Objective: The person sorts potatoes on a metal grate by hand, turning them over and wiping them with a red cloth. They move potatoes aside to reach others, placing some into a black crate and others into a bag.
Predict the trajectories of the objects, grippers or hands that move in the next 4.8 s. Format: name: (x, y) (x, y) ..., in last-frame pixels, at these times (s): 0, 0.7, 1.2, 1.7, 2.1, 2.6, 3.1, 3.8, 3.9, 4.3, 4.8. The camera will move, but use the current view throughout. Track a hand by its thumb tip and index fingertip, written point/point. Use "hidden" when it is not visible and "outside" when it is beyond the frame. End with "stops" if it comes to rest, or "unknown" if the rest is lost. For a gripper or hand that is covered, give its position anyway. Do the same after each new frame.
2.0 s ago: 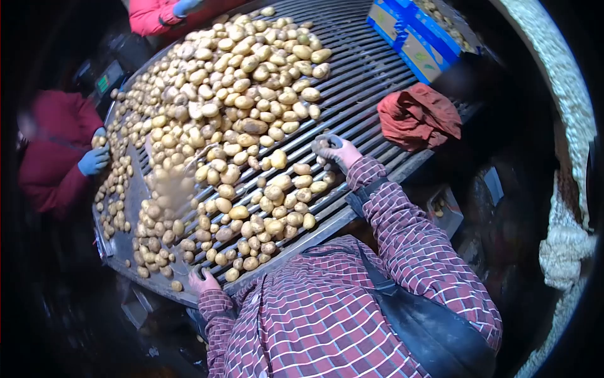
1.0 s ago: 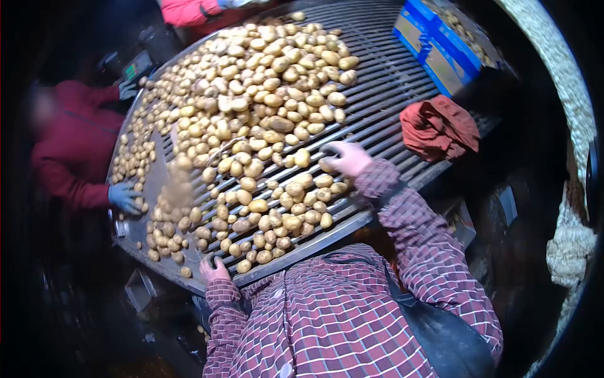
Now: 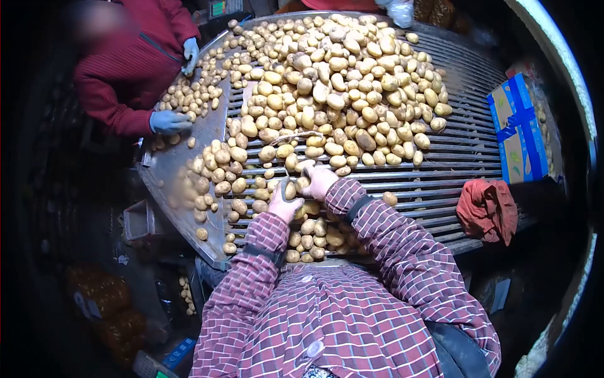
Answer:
handful of yellow potatoes: (291, 190) (244, 232) (212, 238) (185, 280) (179, 281) hidden hidden hidden hidden hidden hidden
handful of yellow potatoes: hidden hidden hidden hidden hidden hidden hidden (258, 151) (239, 152) (216, 210) (177, 284)
left hand: (300, 201)/(286, 179) (218, 230)/(245, 215) (208, 239)/(223, 223) (174, 287)/(177, 273) (169, 280)/(176, 278) (210, 192)/(191, 190) (231, 207)/(218, 200) (265, 156)/(255, 142) (251, 148)/(243, 143) (196, 215)/(215, 192) (161, 294)/(164, 276)
right hand: (301, 189)/(308, 174) (310, 131)/(302, 125) (233, 260)/(209, 249) (248, 258)/(233, 245) (307, 221)/(302, 205) (307, 215)/(306, 202) (241, 165)/(236, 147) (293, 208)/(286, 194) (293, 208)/(285, 195) (228, 223)/(215, 193) (244, 274)/(228, 256)

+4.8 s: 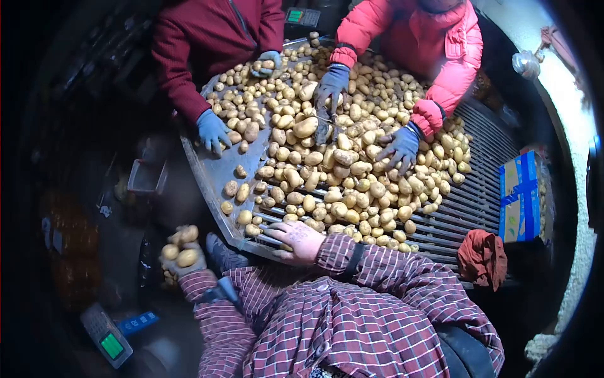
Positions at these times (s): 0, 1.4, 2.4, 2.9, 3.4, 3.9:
pair of large potatoes: hidden (317, 186) (264, 175) (350, 170) (377, 168) (390, 161)
large blemished potato: hidden hidden hidden hidden (309, 91) (327, 115)
left hand: (159, 252)/(170, 234) (315, 160)/(306, 137) (252, 180)/(262, 172) (351, 190)/(349, 162) (317, 102)/(313, 86) (326, 111)/(328, 106)
right hand: (277, 254)/(267, 231) (334, 183)/(328, 175) (316, 196)/(312, 178) (348, 171)/(340, 162) (367, 178)/(379, 157) (382, 170)/(387, 157)

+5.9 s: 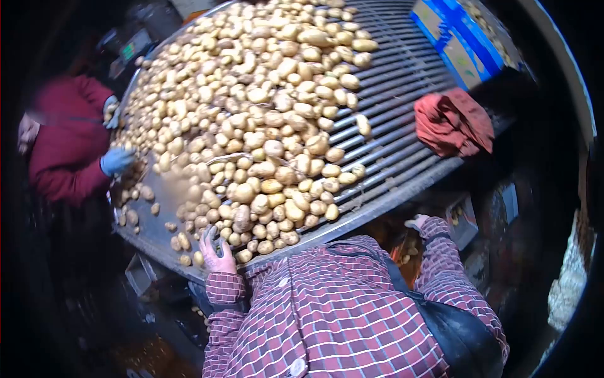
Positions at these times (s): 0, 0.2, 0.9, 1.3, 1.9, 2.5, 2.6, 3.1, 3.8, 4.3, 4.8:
dry plant stem: (229, 157) (229, 157) (218, 163) (297, 145) (312, 195) (312, 189) (313, 189) (314, 190) (306, 186) (399, 239) hidden
left hand: (223, 241)/(215, 228) (221, 254)/(209, 243) (222, 249)/(212, 243) (224, 250)/(213, 244) (223, 241)/(219, 240) (222, 229)/(218, 228) (222, 229)/(218, 228) (227, 181)/(220, 166) (236, 236)/(232, 227) (286, 261)/(294, 242) (254, 201)/(248, 178)
right hand: (406, 222)/(410, 222) (393, 223)/(390, 221) (229, 158)/(229, 156) (308, 152)/(304, 142) (319, 206)/(319, 196) (321, 204)/(325, 188) (322, 204)/(325, 189) (322, 204)/(326, 188) (303, 208)/(299, 202) (383, 248)/(385, 240) (439, 203)/(457, 194)

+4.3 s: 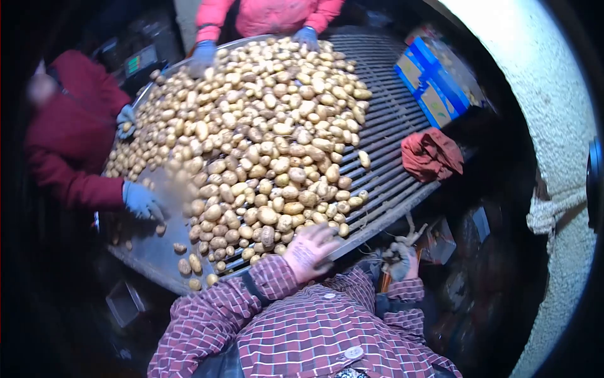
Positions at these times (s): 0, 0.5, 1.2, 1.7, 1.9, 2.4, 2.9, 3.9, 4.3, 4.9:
red cloth: (431, 155) (431, 155) (399, 145) (317, 103) (320, 85) (322, 95) (380, 169) (315, 118) (295, 156) (223, 165)
left hand: (327, 262)/(339, 241) (281, 219)/(277, 197) (281, 218)/(274, 199) (230, 173)/(220, 153) (233, 173)/(223, 150) (235, 168)/(226, 146) (233, 172)/(223, 154) (252, 168)/(238, 154) (263, 217)/(240, 199) (248, 187)/(225, 158)
right hand: (397, 247)/(397, 241) (427, 215)/(440, 207) (382, 152)/(388, 142) (288, 113)/(288, 94) (289, 89)/(290, 73) (292, 113)/(297, 105) (350, 178)/(360, 153) (278, 135)/(274, 126) (274, 184)/(260, 167) (318, 156)/(325, 134)

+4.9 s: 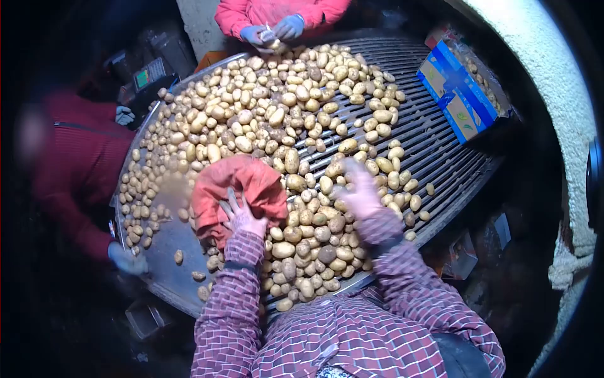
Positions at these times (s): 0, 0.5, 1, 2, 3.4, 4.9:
red cloth: (239, 194) (269, 116) (314, 159) (273, 103) (205, 210) (237, 254)
left hand: (266, 217)/(240, 188) (293, 119)/(278, 101) (329, 171)/(329, 150) (272, 114)/(260, 96) (199, 228)/(192, 221) (223, 244)/(211, 232)
right hand: (340, 191)/(347, 165) (429, 212)/(446, 206) (433, 209)/(443, 208) (432, 214)/(441, 210) (434, 220)/(438, 213) (433, 220)/(438, 211)

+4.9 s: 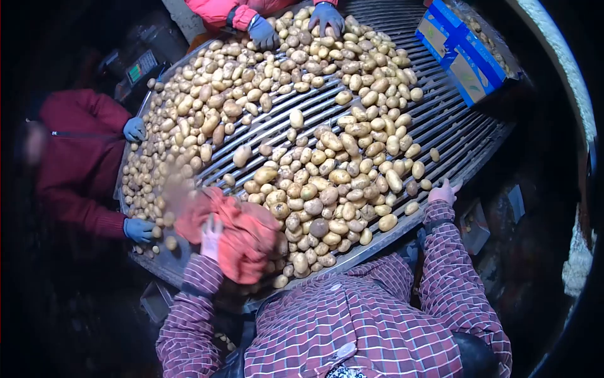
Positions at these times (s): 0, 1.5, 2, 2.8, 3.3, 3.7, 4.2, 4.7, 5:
red cloth: (231, 232) (251, 154) (203, 67) (285, 143) (247, 41) (263, 81) (262, 110) (298, 48) (300, 41)
left hand: (216, 222)/(204, 211) (247, 152)/(252, 134) (205, 72)/(201, 62) (283, 156)/(294, 139) (254, 53)/(248, 41) (269, 98)/(264, 86) (209, 127)/(206, 120) (186, 138)/(185, 134) (192, 143)/(183, 143)
right hand: (439, 190)/(444, 180) (268, 159)/(266, 118) (208, 63)/(210, 56) (327, 152)/(318, 134) (260, 45)/(261, 39) (282, 85)/(278, 71) (276, 122)/(269, 94) (307, 45)/(313, 35) (295, 43)/(301, 36)

